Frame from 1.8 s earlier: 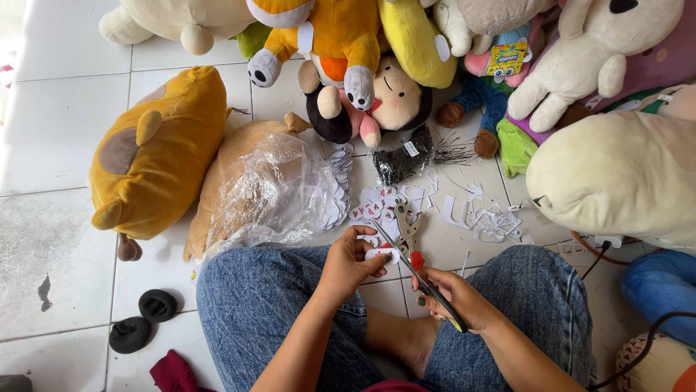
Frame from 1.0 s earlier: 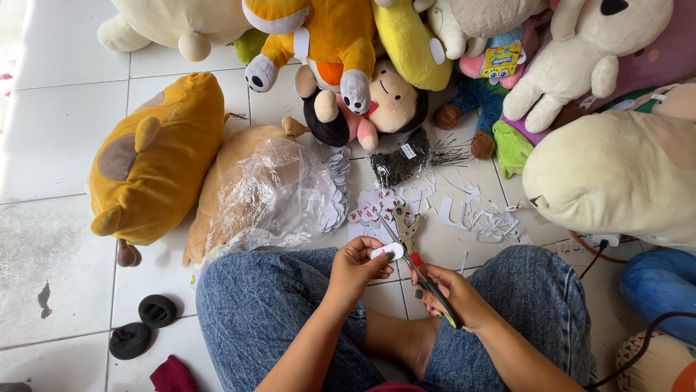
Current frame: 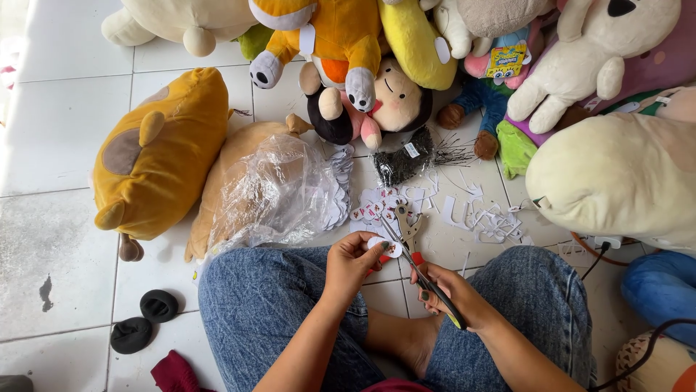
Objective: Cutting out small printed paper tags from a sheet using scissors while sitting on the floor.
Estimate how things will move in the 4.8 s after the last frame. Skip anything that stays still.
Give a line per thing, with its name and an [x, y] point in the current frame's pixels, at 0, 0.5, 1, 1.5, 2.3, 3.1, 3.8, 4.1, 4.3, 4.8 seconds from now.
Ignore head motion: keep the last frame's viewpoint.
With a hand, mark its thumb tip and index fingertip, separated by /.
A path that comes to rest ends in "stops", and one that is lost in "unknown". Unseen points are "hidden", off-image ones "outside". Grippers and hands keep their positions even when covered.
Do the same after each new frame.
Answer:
small white printed paper tag: [385, 247] [387, 249] [386, 250] [384, 250] [381, 248] [373, 237] [383, 243] stops
left hand: [384, 245]/[382, 245] [386, 247]/[381, 250] [386, 247]/[381, 251] [385, 247]/[376, 243] [383, 248]/[362, 237] [364, 245]/[367, 222] [380, 244]/[376, 243] stops

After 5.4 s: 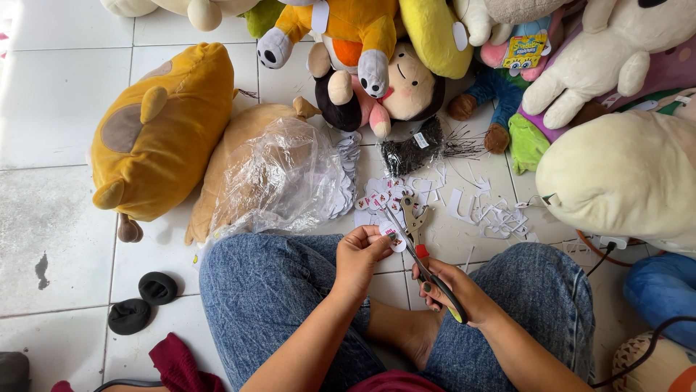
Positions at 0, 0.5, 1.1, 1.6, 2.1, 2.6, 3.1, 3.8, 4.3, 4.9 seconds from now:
right hand: [419, 284]/[412, 278] [419, 287]/[413, 278] [418, 288]/[415, 280] [416, 286]/[415, 280] [418, 281]/[412, 264] [422, 281]/[409, 254] [423, 281]/[404, 259] [420, 283]/[408, 271] stops

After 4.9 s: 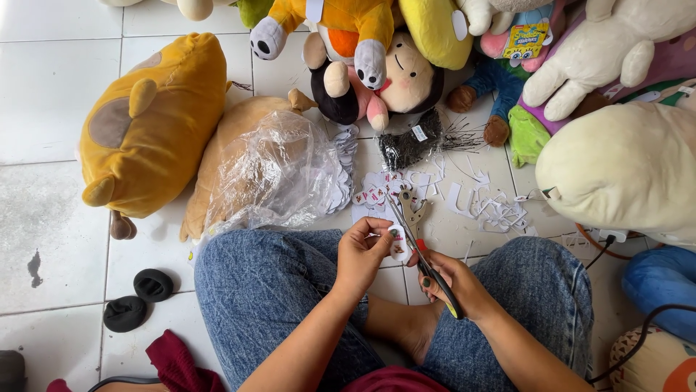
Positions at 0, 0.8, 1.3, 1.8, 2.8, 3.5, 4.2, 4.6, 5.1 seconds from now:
small white printed paper tag: [398, 242] [398, 246] [399, 248] [400, 246] [395, 247] [392, 246] [390, 247] [381, 232] [393, 240]

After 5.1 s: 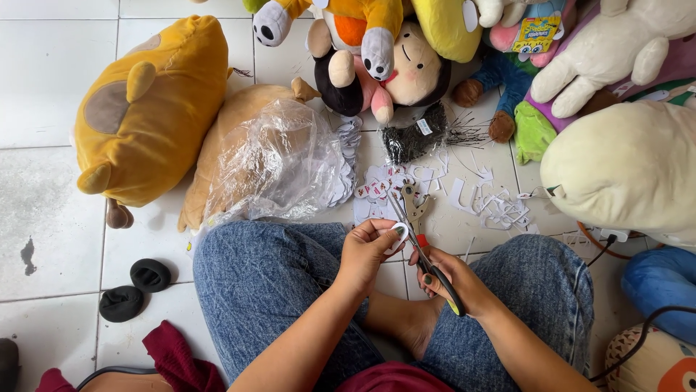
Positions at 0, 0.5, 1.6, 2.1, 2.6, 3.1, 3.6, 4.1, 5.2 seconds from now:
scissors with black and yellow-green handles: [421, 255] [420, 255] [420, 254] [420, 253] [421, 253] [421, 254] [420, 256] [419, 258] [446, 235]
small white printed paper tag: [397, 235] [397, 236] [395, 236] [393, 231] [393, 231] [390, 232] [389, 233] [385, 237] [373, 217]
left hand: [400, 232]/[397, 228] [400, 232]/[396, 228] [397, 233]/[394, 229] [401, 230]/[396, 223] [398, 230]/[396, 226] [395, 231]/[395, 226] [395, 235]/[393, 227] [391, 237]/[374, 215] [376, 219]/[380, 207]
right hand: [420, 273]/[413, 264] [420, 272]/[414, 265] [419, 274]/[415, 270] [420, 273]/[417, 267] [420, 274]/[418, 267] [420, 277]/[417, 269] [418, 278]/[416, 272] [418, 282]/[415, 274] [430, 243]/[432, 237]

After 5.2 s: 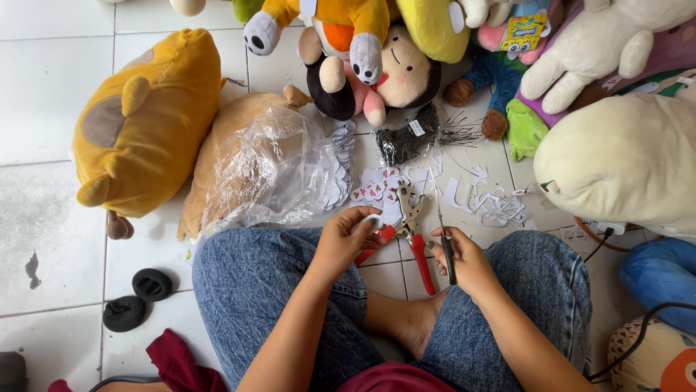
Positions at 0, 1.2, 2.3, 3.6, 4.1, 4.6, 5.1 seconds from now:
red-handled hole punch pliers: [410, 223] [406, 231] [428, 228] [420, 285] [424, 283] [428, 282] [439, 271]
left hand: [374, 224]/[378, 212] [242, 169]/[244, 162] [392, 273]/[388, 272] [347, 231]/[352, 216] [353, 233]/[355, 225] [348, 229]/[353, 222] [356, 227]/[356, 230]
right hand: [429, 246]/[431, 239] [415, 267]/[418, 250] [438, 263]/[443, 273] [424, 306]/[398, 303] unknown

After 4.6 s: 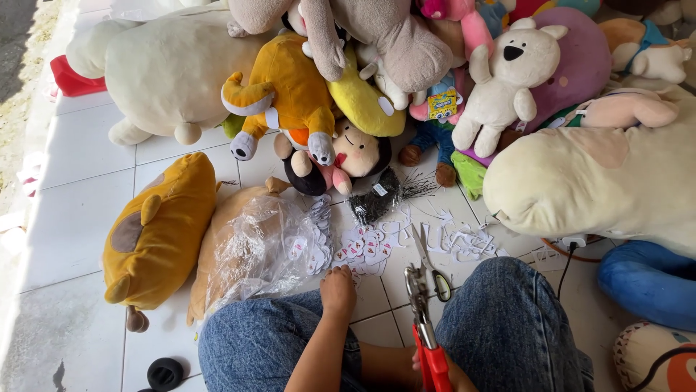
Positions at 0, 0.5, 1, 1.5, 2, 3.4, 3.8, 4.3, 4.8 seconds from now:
red-handled hole punch pliers: [423, 319] [417, 300] [411, 301] [392, 311] [384, 310] [385, 314] stops
small white printed paper tag: hidden [355, 275] [352, 262] [350, 256] [355, 264] [353, 266] [356, 267] stops
left hand: [342, 283]/[346, 276] [348, 279]/[349, 282] [352, 259]/[353, 266] [346, 257]/[355, 267] [351, 260]/[354, 273] stops
right hand: [426, 335]/[416, 349] [420, 357]/[407, 343] [418, 372]/[404, 344] [416, 383]/[396, 362] [410, 381]/[382, 344] [408, 378]/[390, 367] [403, 373]/[395, 372] [403, 374]/[396, 371] [402, 372]/[387, 363]

